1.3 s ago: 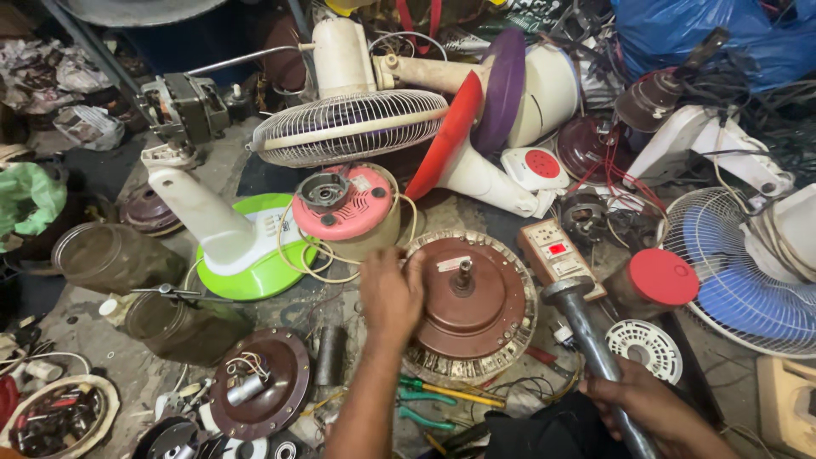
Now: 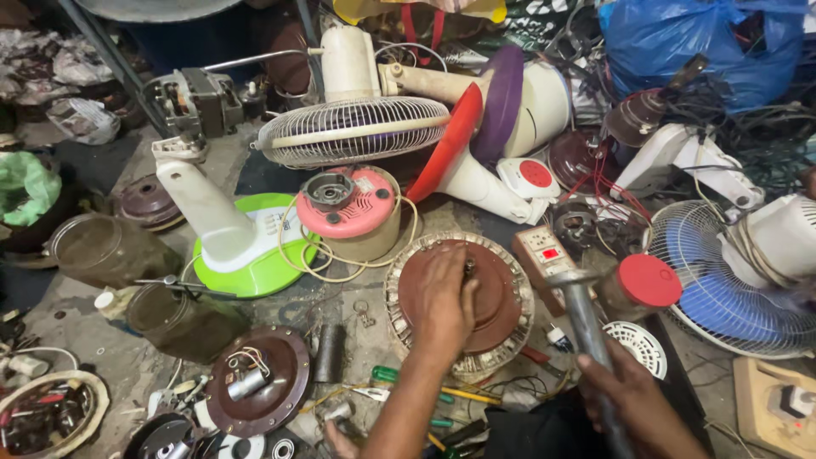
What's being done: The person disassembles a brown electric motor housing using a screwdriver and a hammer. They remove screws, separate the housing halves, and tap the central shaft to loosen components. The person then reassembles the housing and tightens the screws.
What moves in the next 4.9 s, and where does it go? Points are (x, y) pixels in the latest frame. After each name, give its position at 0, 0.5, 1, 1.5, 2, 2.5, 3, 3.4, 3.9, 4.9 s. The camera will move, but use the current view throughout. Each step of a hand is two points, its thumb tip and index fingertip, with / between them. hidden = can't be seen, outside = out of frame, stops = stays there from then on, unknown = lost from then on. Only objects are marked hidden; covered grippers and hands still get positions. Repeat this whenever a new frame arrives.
brown round motor housing: (460, 296) (451, 305) (446, 304) (448, 303) (462, 300) (455, 300) (480, 269) (530, 264) (550, 293) (497, 305)
steel rod hammer: (592, 354) (596, 374) (582, 344) (559, 349) (534, 354) stops
left hand: (466, 280)/(456, 249) (477, 273)/(449, 269) (463, 280)/(440, 279) (455, 284)/(454, 266) (471, 281)/(470, 262) (423, 296)/(412, 276) (456, 294)/(441, 265) (483, 274)/(511, 216) (503, 283)/(575, 297) (396, 279)/(428, 261)
right hand: (577, 360)/(584, 337) (577, 375)/(574, 359) (516, 357)/(533, 316) (496, 327)/(514, 302) (563, 290)/(567, 261) (465, 228)/(451, 247) (583, 134)/(550, 179) (790, 38)/(716, 118) outside/(783, 127) (534, 210)/(525, 248)

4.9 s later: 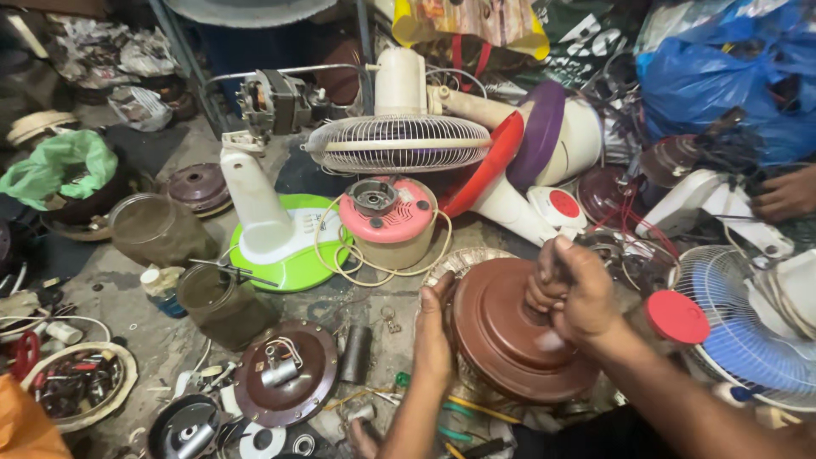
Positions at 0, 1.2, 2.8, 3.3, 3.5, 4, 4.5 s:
brown round motor housing: (520, 329) (495, 327) (483, 322) (482, 327) (481, 328) (475, 330) (475, 337)
screwdriver with green handle and yellow shaft: (456, 399) (456, 399) (599, 350) (641, 292) (652, 278) (675, 247) (673, 261)
left hand: (421, 293)/(451, 279) (443, 307)/(438, 287) (506, 304)/(486, 293) (503, 307)/(485, 302) (496, 313)/(490, 298) (499, 317)/(436, 263) (504, 336)/(460, 269)
right hand: (567, 240)/(554, 275) (502, 303)/(527, 304) (565, 384)/(564, 373) (712, 296)/(704, 291) unknown

